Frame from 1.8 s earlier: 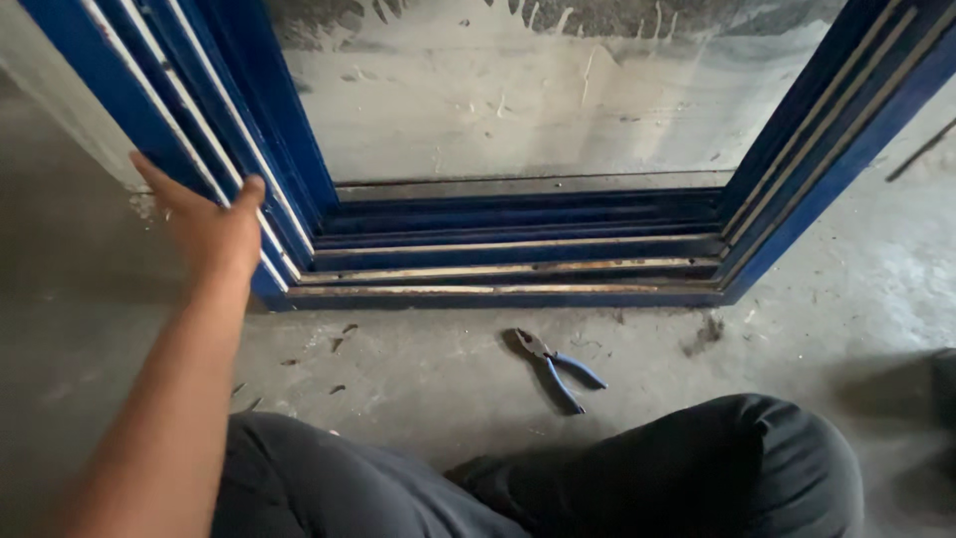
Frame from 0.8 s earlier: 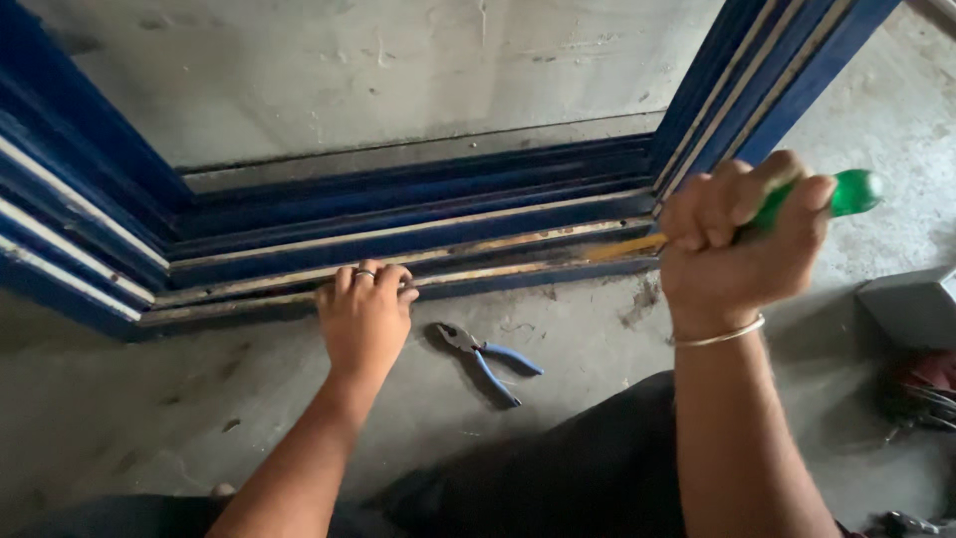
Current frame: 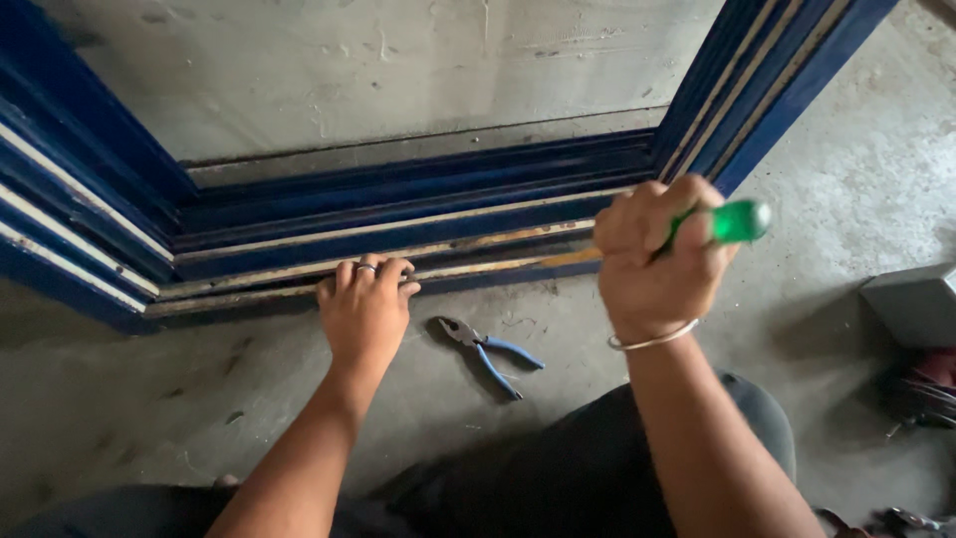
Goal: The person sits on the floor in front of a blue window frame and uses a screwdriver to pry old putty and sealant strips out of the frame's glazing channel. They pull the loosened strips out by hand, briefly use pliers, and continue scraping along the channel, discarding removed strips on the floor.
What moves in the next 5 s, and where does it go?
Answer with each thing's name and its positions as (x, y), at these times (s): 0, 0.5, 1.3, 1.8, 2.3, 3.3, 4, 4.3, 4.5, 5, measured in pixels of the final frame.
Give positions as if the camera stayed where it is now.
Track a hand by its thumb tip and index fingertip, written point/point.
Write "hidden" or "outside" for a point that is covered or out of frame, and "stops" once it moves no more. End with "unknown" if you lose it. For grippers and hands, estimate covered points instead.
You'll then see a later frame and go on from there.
blue window frame: (421, 284) (417, 318) stops
green-handled screwdriver: (665, 236) (628, 292) (626, 227) (629, 231) (618, 250) (619, 224) (603, 195) (605, 186) (594, 182) (590, 163)
blue-handled pliers: (482, 347) (482, 347) (756, 334) outside (886, 291) outside outside outside (746, 153) hidden
left hand: (413, 284)/(406, 266) (617, 366)/(693, 296) (726, 290)/(670, 252) (744, 289)/(681, 213) (733, 288)/(669, 207) (713, 255)/(681, 241) (683, 216)/(642, 232) (678, 207)/(636, 223) (676, 196)/(630, 218) (668, 169)/(631, 189)
right hand: (696, 219)/(653, 252) (597, 300)/(587, 259) (531, 387)/(541, 360) outside (930, 285)/(948, 226) outside outside (938, 83)/(935, 66) (885, 120)/(896, 97) unknown

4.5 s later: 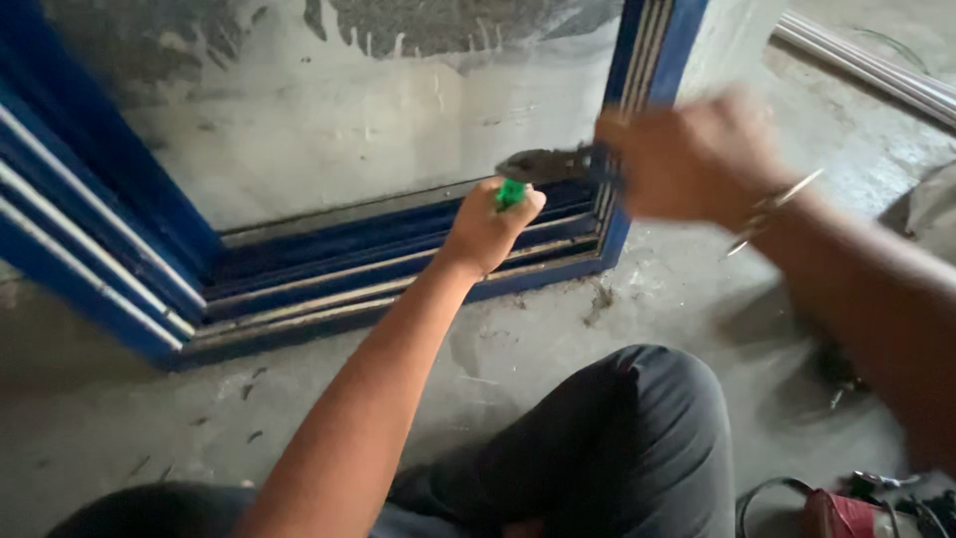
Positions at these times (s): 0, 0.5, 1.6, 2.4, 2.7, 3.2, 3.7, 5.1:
blue window frame: (385, 312) (385, 312) (385, 312) (367, 303) (366, 303) (381, 300) (381, 300) (406, 298)
green-handled screwdriver: (506, 202) (504, 190) (506, 208) (550, 354) (601, 281) (581, 353) (602, 275) (614, 293)
blue-handled pliers: (580, 164) hidden (624, 331) stops
left hand: (542, 197)/(522, 217) (536, 181)/(521, 199) (467, 290)/(453, 264) (440, 285)/(439, 288) (449, 286)/(441, 289) (452, 286)/(437, 282) (457, 282)/(440, 278) (466, 286)/(451, 279)

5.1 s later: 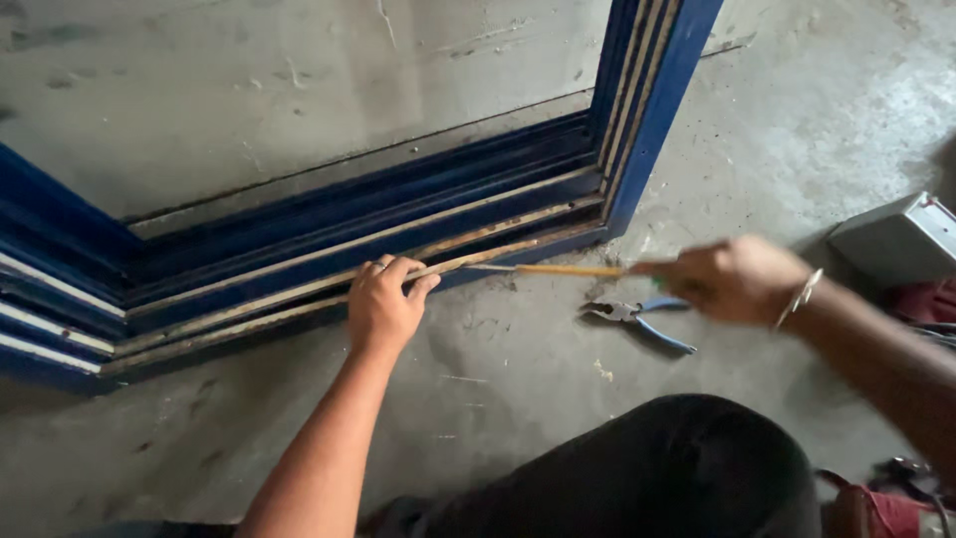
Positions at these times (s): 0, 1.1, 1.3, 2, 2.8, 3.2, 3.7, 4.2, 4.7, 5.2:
blue window frame: (358, 311) (350, 306) (351, 306) (346, 311) (339, 311) (340, 308) (336, 314) (338, 313) (339, 312) (369, 311)
green-handled screwdriver: (609, 272) (582, 308) (590, 299) (573, 364) (594, 358) (584, 369) (566, 295) (532, 364) (550, 365) (587, 385)
left hand: (437, 277)/(420, 270) (440, 275)/(419, 266) (440, 278)/(418, 267) (438, 272)/(420, 269) (432, 268)/(413, 272) (429, 266)/(410, 273) (429, 267)/(410, 273) (428, 263)/(410, 269) (429, 269)/(413, 271) (378, 314)/(362, 288)
right hand: (659, 301)/(632, 275) (611, 320)/(618, 323) (620, 324)/(627, 313) (582, 429)/(591, 382) (611, 404)/(617, 380) (592, 426)/(599, 393) (565, 336)/(596, 345) (533, 426)/(537, 386) (561, 413)/(548, 386) (605, 429)/(586, 408)

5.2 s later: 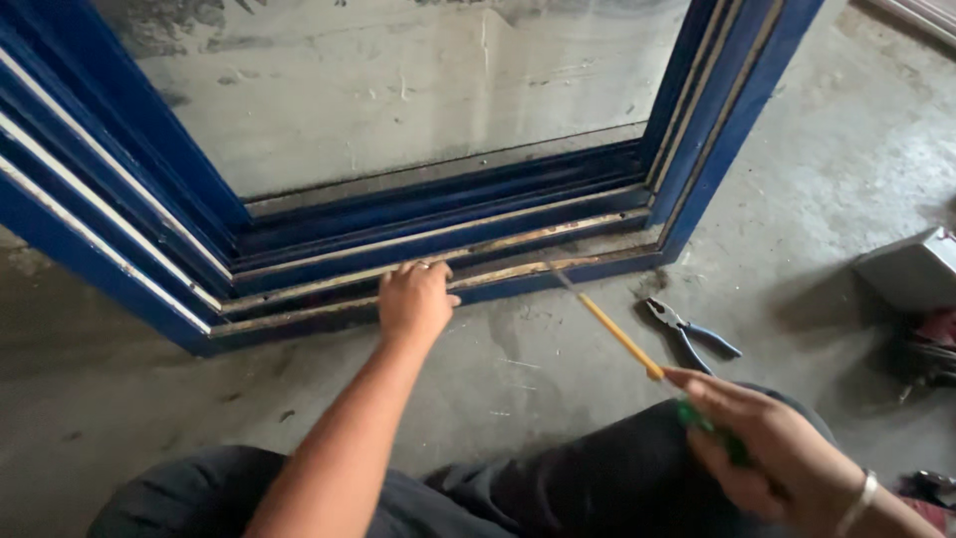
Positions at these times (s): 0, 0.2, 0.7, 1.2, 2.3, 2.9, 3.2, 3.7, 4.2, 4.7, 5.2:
green-handled screwdriver: (650, 366) (624, 351) (638, 281) (633, 285) (622, 309) (615, 327) (619, 262) (618, 311) (594, 276) (589, 245) (593, 247)
left hand: (456, 300)/(445, 276) (433, 306)/(414, 287) (438, 307)/(418, 288) (441, 306)/(421, 289) (446, 310)/(426, 291) stops
right hand: (675, 392)/(652, 382) (665, 393)/(638, 355) (692, 302)/(661, 287) (674, 302)/(653, 285) (665, 325)/(649, 313) (659, 342)/(641, 337) (662, 273)/(648, 262) (655, 330)/(642, 326) (630, 286)/(622, 272) (611, 242)/(613, 237) (619, 253)/(614, 235)

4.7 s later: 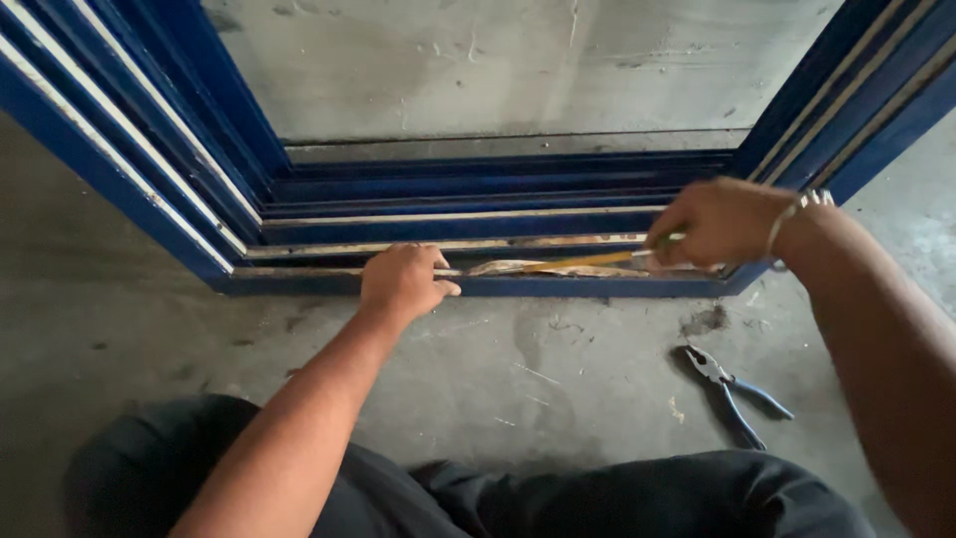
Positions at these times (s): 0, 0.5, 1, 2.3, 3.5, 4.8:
green-handled screwdriver: (620, 257) (624, 261) (617, 277) (560, 237) (560, 230) (623, 262)
short piece of sealant strip: hidden (482, 268) (485, 267) (469, 258) (424, 245) (493, 395)
left hand: (458, 293)/(440, 268) (461, 296)/(444, 267) (462, 295)/(444, 267) (483, 256)/(473, 258) (425, 230)/(420, 244) (437, 292)/(435, 270)
right hand: (645, 260)/(648, 254) (651, 274)/(650, 252) (649, 292)/(668, 277) (577, 287)/(593, 267) (580, 286)/(596, 266) (667, 274)/(637, 254)

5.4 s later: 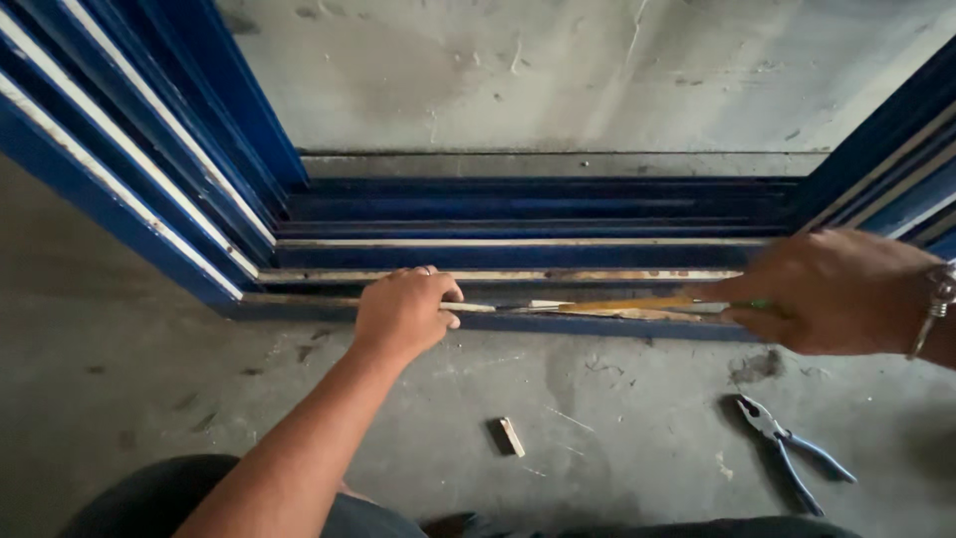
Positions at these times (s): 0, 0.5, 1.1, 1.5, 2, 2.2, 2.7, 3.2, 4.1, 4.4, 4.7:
blue window frame: (511, 321) (508, 322) (521, 321) (513, 322) (494, 319) (509, 321) (495, 319) (497, 320) (489, 319) stops
green-handled screwdriver: (669, 302) (651, 315) (648, 296) (644, 315) (635, 311) (629, 294) (616, 311) (615, 285) (598, 266) (604, 310) (587, 307)
right hand: (737, 321)/(700, 296) (692, 334)/(663, 306) (705, 320)/(668, 289) (686, 337)/(660, 311) (676, 317)/(641, 287) (683, 320)/(645, 286) (661, 337)/(635, 311) (665, 303)/(638, 277) (658, 280)/(611, 252) (638, 325)/(606, 297) (634, 317)/(603, 292)

